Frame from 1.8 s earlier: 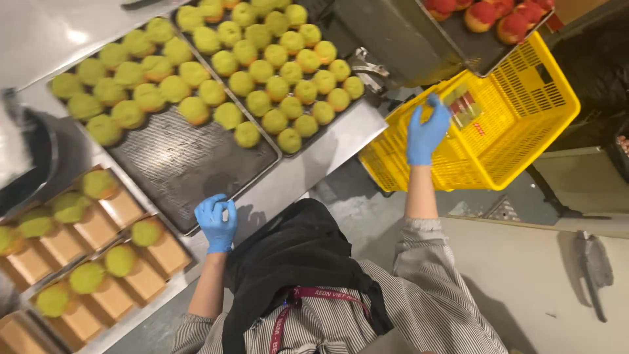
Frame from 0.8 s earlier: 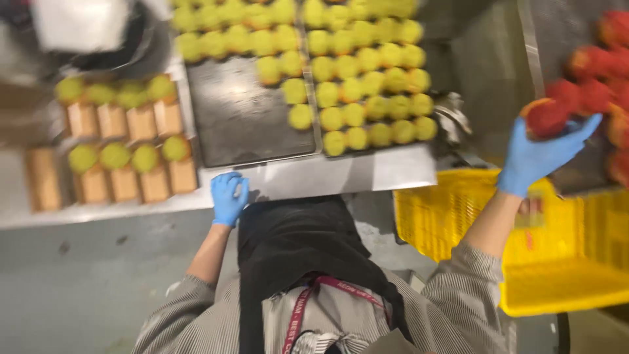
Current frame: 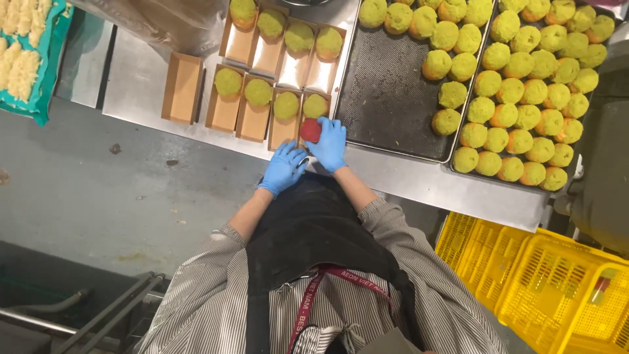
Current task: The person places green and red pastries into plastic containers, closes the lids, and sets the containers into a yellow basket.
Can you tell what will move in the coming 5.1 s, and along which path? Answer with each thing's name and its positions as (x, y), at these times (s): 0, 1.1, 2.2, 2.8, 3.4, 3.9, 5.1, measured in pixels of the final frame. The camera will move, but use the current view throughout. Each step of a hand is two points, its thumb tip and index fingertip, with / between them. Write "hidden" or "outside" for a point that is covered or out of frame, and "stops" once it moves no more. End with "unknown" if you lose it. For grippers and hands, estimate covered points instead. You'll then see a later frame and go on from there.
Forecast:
red pastry: (311, 131) (335, 141) stops
red pastry: hidden hidden outside outside (345, 71) (370, 86) (370, 86)
left hand: (305, 164)/(306, 153) (303, 150)/(301, 148) (308, 160)/(302, 166) (288, 161)/(284, 163) (280, 152)/(277, 148) (353, 106)/(352, 98) (327, 110)/(321, 108)
right hand: (304, 140)/(319, 120) (424, 131)/(466, 102) outside outside (333, 84)/(362, 53) (403, 97)/(439, 78) unknown

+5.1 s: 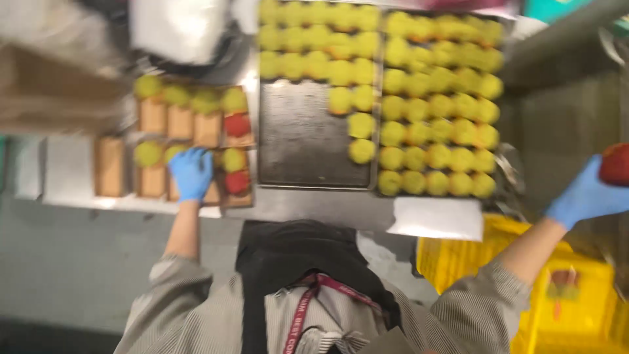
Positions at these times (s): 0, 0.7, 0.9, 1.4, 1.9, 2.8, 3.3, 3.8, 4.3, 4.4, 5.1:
red pastry: hidden (178, 127) (180, 126) (163, 144) stops
red pastry: hidden hidden hidden hidden outside (332, 135) (158, 128) (153, 122) (136, 136) stops
left hand: (209, 154)/(206, 152) (205, 158)/(205, 147) (206, 158)/(206, 147) (188, 153)/(188, 154) (184, 156)/(190, 153) (172, 155)/(171, 150) (184, 157)/(184, 145) (187, 155)/(187, 142) (196, 146)/(192, 133) (188, 143)/(185, 133) (205, 144)/(205, 141)

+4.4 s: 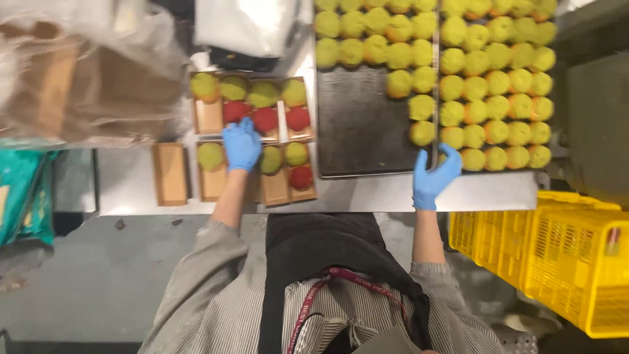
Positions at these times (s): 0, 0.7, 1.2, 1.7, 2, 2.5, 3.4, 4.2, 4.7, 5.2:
red pastry: hidden outside outside (365, 115) (230, 127) (207, 122) (209, 136) stops
red pastry: hidden hidden hidden hidden hidden hidden hidden outside outside (288, 207)
left hand: (254, 134)/(250, 124) (276, 131)/(276, 128) (241, 155)/(242, 151) (234, 162)/(232, 155) (223, 157)/(214, 145) (227, 153)/(216, 140) (313, 153)/(314, 147) (385, 186)/(390, 176) (307, 225)/(305, 224) (261, 224)/(253, 227)
right hand: (421, 151)/(440, 146) outside outside (357, 128)/(380, 88) (235, 142)/(228, 102) (211, 137)/(208, 103) (460, 160)/(474, 148) outside outside (290, 212)/(285, 178)

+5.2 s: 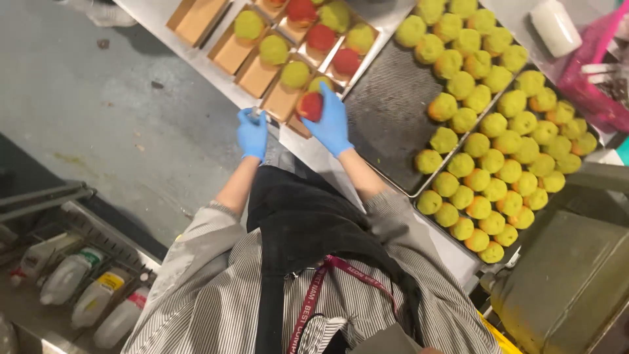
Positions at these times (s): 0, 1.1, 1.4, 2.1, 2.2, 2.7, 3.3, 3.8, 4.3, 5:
red pastry: (311, 106) (293, 101) stops
red pastry: outside outside outside outside outside (281, 72) (270, 74) (268, 82) stops
left hand: (263, 114)/(253, 112) (294, 99)/(291, 99) (353, 108)/(353, 104) (258, 121)/(255, 117) (247, 112)/(241, 111) (266, 102)/(261, 105) (267, 103)/(260, 105) (254, 93)/(258, 101) (235, 99)/(240, 100) (216, 107)/(221, 112)
right hand: (304, 116)/(324, 83) (545, 220)/(565, 218) outside outside (605, 264)/outside (276, 85)/(295, 53) (269, 89)/(277, 64) (487, 161)/(514, 156) outside outside

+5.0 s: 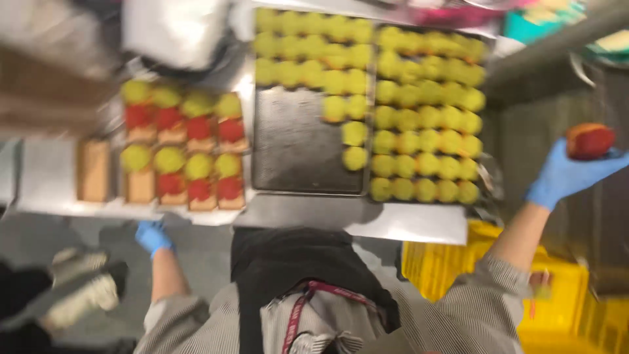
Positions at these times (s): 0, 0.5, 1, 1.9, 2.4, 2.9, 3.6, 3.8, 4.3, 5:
red pastry: (590, 141) (144, 166) (143, 175) (138, 167) stops
green pastry: (355, 157) (355, 157) (355, 157) (358, 155) (342, 153) (227, 198) (215, 201) (213, 197) (214, 195) (220, 194)
left hand: (143, 213)/(150, 215) (148, 188)/(146, 195) (159, 190)/(153, 196) (150, 194)/(153, 199) (180, 205)/(179, 208) (210, 205)/(209, 202) (202, 211)/(203, 203) stops
right hand: (569, 146)/(617, 142) (138, 181)/(132, 143) (132, 197)/(126, 168) (349, 149)/(373, 137) (333, 160)/(357, 134) (223, 212)/(233, 173) (200, 208)/(223, 181) (199, 205)/(222, 180) (214, 208)/(226, 184) (230, 198)/(230, 186)

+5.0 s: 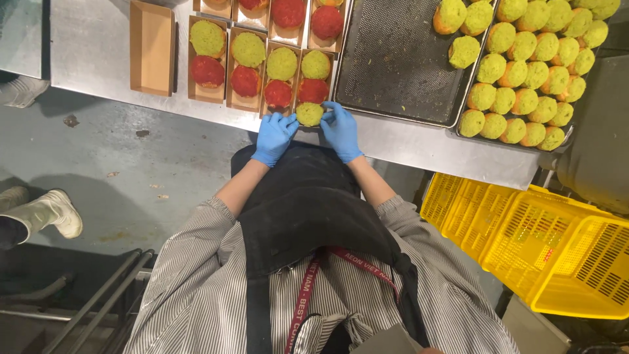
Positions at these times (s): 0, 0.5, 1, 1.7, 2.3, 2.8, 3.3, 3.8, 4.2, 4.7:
green pastry: (464, 51) (464, 51) (464, 44) (341, 92) (272, 120) (271, 116) (269, 116) (271, 113) (257, 115) (257, 115)
green pastry: (449, 16) (449, 16) (449, 16) (449, 16) (449, 16) (449, 16) (449, 16) (449, 16) (436, 21) (415, 36)
left hand: (293, 128)/(296, 121) (308, 125)/(301, 114) (314, 122)/(306, 109) (254, 132)/(250, 123) (252, 135)/(256, 126) (255, 132)/(257, 126) (255, 132)/(248, 119) (263, 125)/(252, 109) (263, 128)/(245, 106) (231, 135)/(214, 120)
right hand: (324, 119)/(327, 104) (326, 123)/(326, 114) (443, 56)/(476, 33) (332, 105)/(351, 70) (260, 130)/(280, 106) (265, 126)/(277, 108) (274, 127)/(282, 115) (286, 122)/(290, 113) (416, 35)/(456, 3) (398, 51)/(435, 10)

